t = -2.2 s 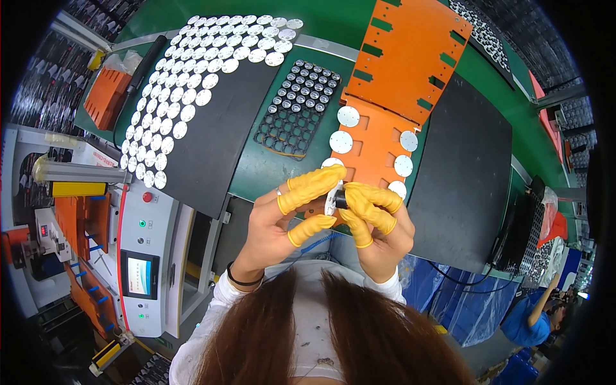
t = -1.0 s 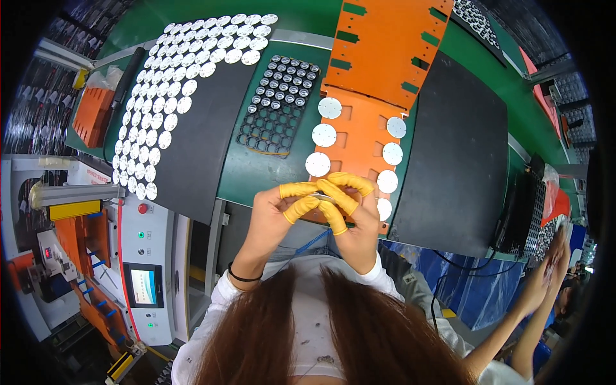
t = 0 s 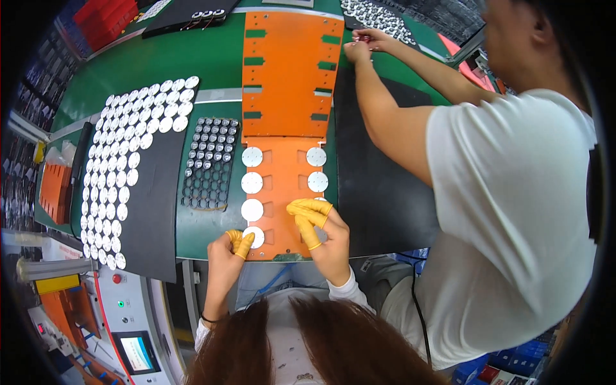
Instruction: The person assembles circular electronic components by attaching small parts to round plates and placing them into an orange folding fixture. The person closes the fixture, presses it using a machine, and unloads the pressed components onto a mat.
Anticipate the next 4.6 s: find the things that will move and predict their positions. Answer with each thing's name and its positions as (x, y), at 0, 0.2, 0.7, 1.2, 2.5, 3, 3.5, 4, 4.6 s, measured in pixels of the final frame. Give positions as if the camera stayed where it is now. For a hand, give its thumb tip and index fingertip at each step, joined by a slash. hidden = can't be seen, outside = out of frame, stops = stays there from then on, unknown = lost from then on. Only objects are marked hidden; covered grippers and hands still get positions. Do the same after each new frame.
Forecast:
left hand: (252, 236)/(246, 242) (255, 234)/(249, 240) (250, 236)/(244, 232) (220, 232)/(221, 222) (255, 242)/(243, 216) (214, 233)/(204, 218) (209, 235)/(205, 228) (206, 237)/(203, 230) (204, 238)/(200, 230)

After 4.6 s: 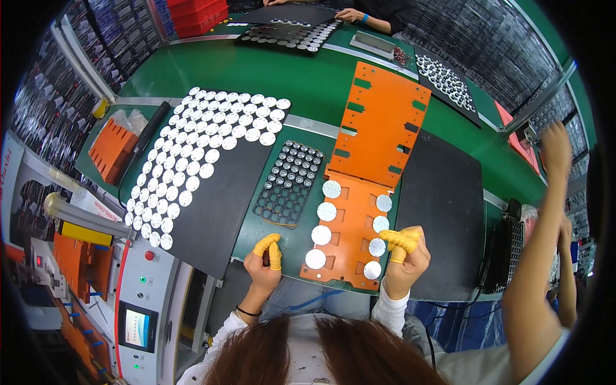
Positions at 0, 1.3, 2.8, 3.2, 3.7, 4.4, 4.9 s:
orange folding fixture: (364, 179) (366, 190) (354, 230) (355, 231) stops
orange folding fixture: (70, 265) (70, 265) (70, 265) (70, 265) (70, 265) (70, 265) (80, 239)
left hand: (278, 242)/(277, 235) (276, 240)/(276, 232) (322, 271)/(310, 253) (330, 273)/(319, 259) (330, 280)/(315, 266) (206, 294)/(194, 284) (62, 279)/(65, 283)
right hand: (395, 241)/(391, 235) (428, 120)/(432, 110) (389, 264)/(402, 246) (381, 260)/(392, 240) (382, 269)/(387, 249) (384, 273)/(401, 254) (414, 271)/(431, 248)

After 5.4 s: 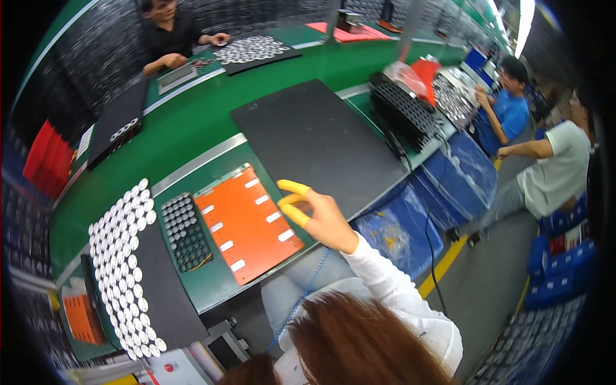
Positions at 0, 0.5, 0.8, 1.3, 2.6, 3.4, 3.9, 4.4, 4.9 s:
orange folding fixture: (247, 224) (247, 224) (247, 224) (247, 224) (253, 216) (231, 225) outside outside outside
orange folding fixture: hidden hidden hidden hidden (341, 171) (355, 166) (317, 224) (272, 224) (268, 230)
left hand: (92, 217)/(95, 220) (109, 218)/(112, 216) (120, 244)/(123, 236) (178, 292)/(171, 271) (235, 233)/(226, 228) (211, 260)/(202, 247) outside unknown
right hand: (288, 210)/(285, 183) (308, 204)/(305, 175) (317, 195)/(315, 168) (267, 293)/(243, 271) (372, 171)/(364, 165) (398, 171)/(382, 166) (351, 213)/(334, 210) (302, 212)/(290, 211) (297, 217)/(287, 215)

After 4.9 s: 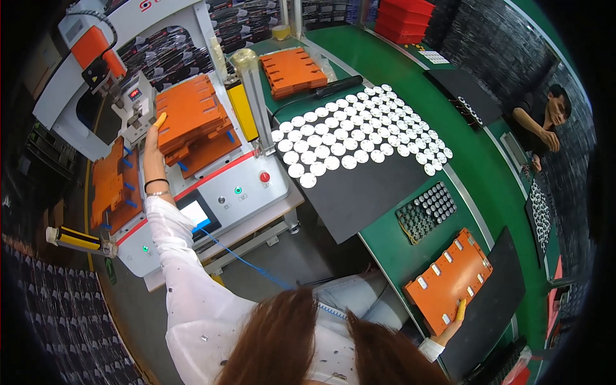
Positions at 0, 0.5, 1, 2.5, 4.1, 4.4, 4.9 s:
orange folding fixture: (190, 111) (204, 106) (241, 110) (262, 113) stops
orange folding fixture: (449, 281) (449, 276) (451, 273) (444, 262) stops
left hand: (164, 116)/(170, 112) (201, 100)/(201, 111) (316, 93)/(315, 97) (254, 182)/(262, 199) (262, 188)/(270, 198) (244, 189)/(249, 195) (281, 209)/(284, 206)
right hand: (465, 302)/(461, 294) (464, 299)/(462, 294) (470, 292)/(469, 284) (468, 287)/(470, 283) (472, 286)/(472, 279) (468, 287)/(468, 281) (471, 294)/(477, 289)

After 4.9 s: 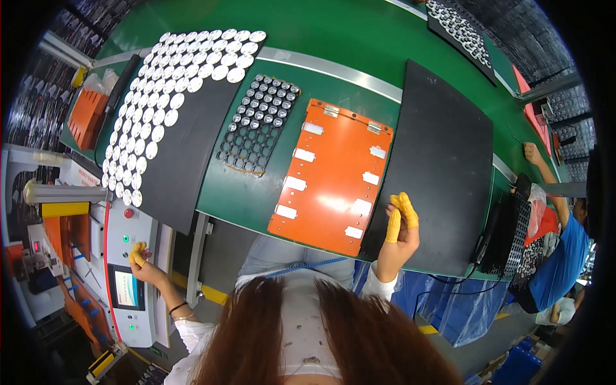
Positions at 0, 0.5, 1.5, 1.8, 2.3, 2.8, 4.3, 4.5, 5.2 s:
orange folding fixture: (332, 178) (335, 174) (342, 178) (365, 127) (351, 121) (347, 129) stops
white round plate with black part: hidden hidden hidden (380, 146) (380, 146) (380, 146) (390, 191) (390, 199) (381, 212)
left hand: (137, 248)/(139, 241) (289, 239)/(279, 206) (299, 235)/(290, 209) (298, 236)/(290, 210) (295, 235)/(288, 208) (290, 236)/(279, 206) (381, 190)/(380, 171) (382, 196)/(383, 180) (366, 205)/(377, 196)
right hand: (394, 212)/(403, 197) (314, 236)/(321, 210) (392, 182)/(404, 168) (435, 32)/(454, 34) (418, 31)/(430, 25) (410, 59)/(413, 54) (400, 193)/(413, 186) (402, 202)/(416, 193) (380, 228)/(394, 192)

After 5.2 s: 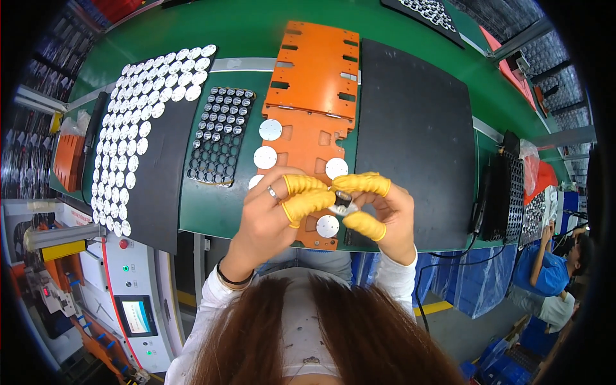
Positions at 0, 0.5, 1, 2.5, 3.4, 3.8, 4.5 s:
white round plate with black part: (343, 204) (414, 123) (432, 118) (420, 123) (423, 135) (422, 143) (422, 143)
white round plate with black part: (270, 130) (270, 130) (273, 127) (350, 174) (399, 134) (397, 142) (397, 142)
left hand: (317, 201)/(325, 190) (259, 148)/(249, 126) (286, 130)/(264, 125) (355, 193)/(364, 152) (404, 141)/(405, 120) (274, 170)/(273, 143) (280, 163)/(256, 151)
right hand: (338, 222)/(345, 183) (409, 128)/(429, 115) (416, 124)/(438, 115) (430, 131)/(431, 119) (429, 142)/(445, 131) (402, 218)/(417, 201) (346, 174)/(354, 178)

